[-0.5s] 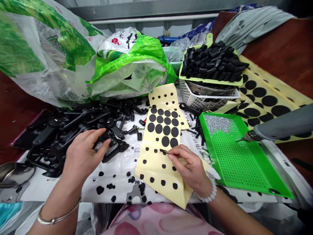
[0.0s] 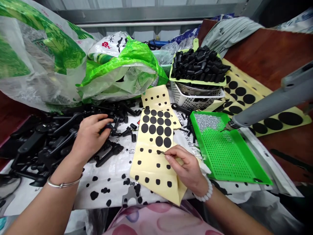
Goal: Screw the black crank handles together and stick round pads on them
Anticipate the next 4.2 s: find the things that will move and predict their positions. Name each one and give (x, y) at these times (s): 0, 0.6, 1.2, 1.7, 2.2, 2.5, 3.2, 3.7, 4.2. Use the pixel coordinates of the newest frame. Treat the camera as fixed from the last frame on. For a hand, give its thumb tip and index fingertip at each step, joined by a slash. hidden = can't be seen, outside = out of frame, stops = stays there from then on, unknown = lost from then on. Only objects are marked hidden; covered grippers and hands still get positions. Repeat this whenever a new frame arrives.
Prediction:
black crank handle: (107, 127) (137, 144) (140, 171) (145, 158) (144, 160) (144, 160) (143, 162) (144, 156) (142, 154)
round black adhesive pad: (161, 153) (154, 130) (157, 139) (153, 154) (150, 154) (150, 154) (149, 153) (147, 150) (145, 149)
left hand: (111, 128)/(115, 122) (132, 143)/(132, 137) (142, 172)/(151, 163) (149, 163)/(147, 146) (150, 163)/(147, 146) (149, 162)/(147, 146) (145, 157)/(146, 147) (149, 154)/(145, 145) (146, 153)/(143, 145)
right hand: (168, 156)/(166, 158) (150, 156)/(157, 130) (160, 179)/(161, 148) (159, 152)/(161, 154) (154, 152)/(157, 156) (155, 152)/(158, 155) (153, 151)/(154, 154) (155, 151)/(152, 149) (153, 158)/(152, 146)

